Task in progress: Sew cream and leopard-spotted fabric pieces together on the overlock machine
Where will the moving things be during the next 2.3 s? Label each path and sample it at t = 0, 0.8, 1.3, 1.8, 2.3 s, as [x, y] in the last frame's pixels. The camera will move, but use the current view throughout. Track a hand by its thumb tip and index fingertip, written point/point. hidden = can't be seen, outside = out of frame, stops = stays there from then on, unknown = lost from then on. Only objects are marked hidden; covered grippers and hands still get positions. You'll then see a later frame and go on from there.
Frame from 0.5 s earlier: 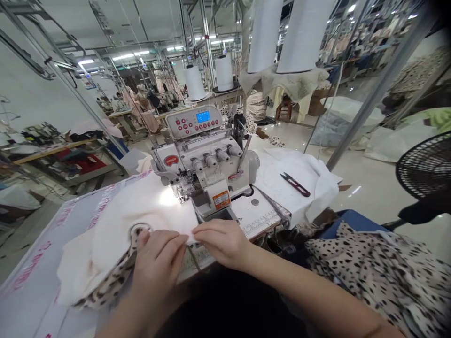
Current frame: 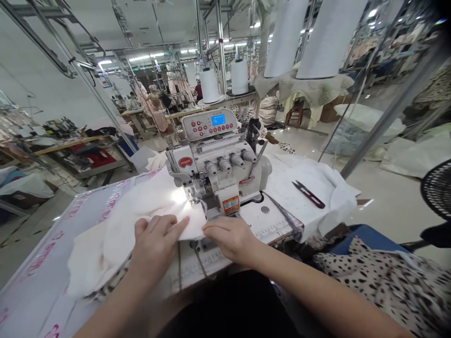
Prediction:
cream and leopard-spotted garment piece: [123, 235] [116, 226] [121, 226] [76, 299] [83, 304]
left hand: [173, 227]/[187, 220] [175, 205]/[182, 206] [145, 184]/[150, 183] unknown
right hand: [216, 232]/[204, 237] [218, 231]/[203, 227] [226, 238]/[219, 232] [198, 281]/[191, 274] outside

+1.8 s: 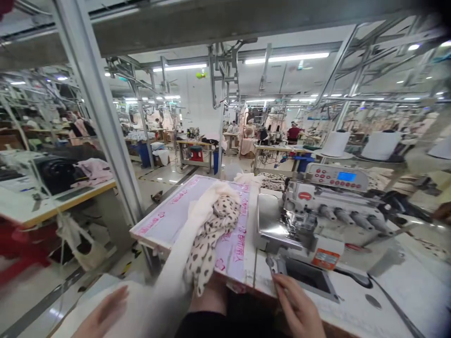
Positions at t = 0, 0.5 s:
right hand: [282, 289]/[275, 278] [244, 294]/[236, 289]

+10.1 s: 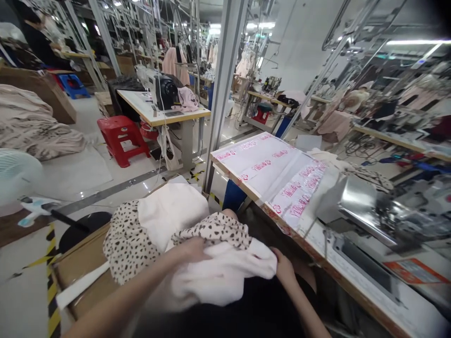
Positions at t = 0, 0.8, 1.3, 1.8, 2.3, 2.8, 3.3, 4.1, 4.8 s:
cream and leopard-spotted garment piece: [215, 263] [205, 237] [205, 251] [207, 249] [182, 238] [157, 201] [164, 187] [150, 158] [150, 232]
right hand: [268, 252]/[263, 248] [280, 261]/[272, 265] [225, 270]/[223, 253] [226, 234]/[227, 220] [222, 214]/[225, 218] [236, 140]/[246, 144] [225, 125]/[239, 129] [241, 110]/[249, 115] [195, 171]/[197, 171]

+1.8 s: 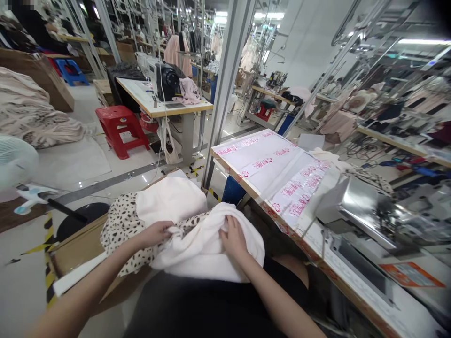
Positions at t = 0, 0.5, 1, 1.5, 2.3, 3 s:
cream and leopard-spotted garment piece: [204, 244] [179, 232] [156, 194] [163, 180] [148, 150] [147, 225]
left hand: [168, 234]/[174, 231] [105, 183]/[95, 183] [39, 184]/[40, 179] outside unknown
right hand: [224, 230]/[225, 216] [221, 211]/[224, 214] [240, 134]/[250, 139] [229, 118]/[243, 123] [247, 103]/[255, 109] [194, 166]/[197, 165]

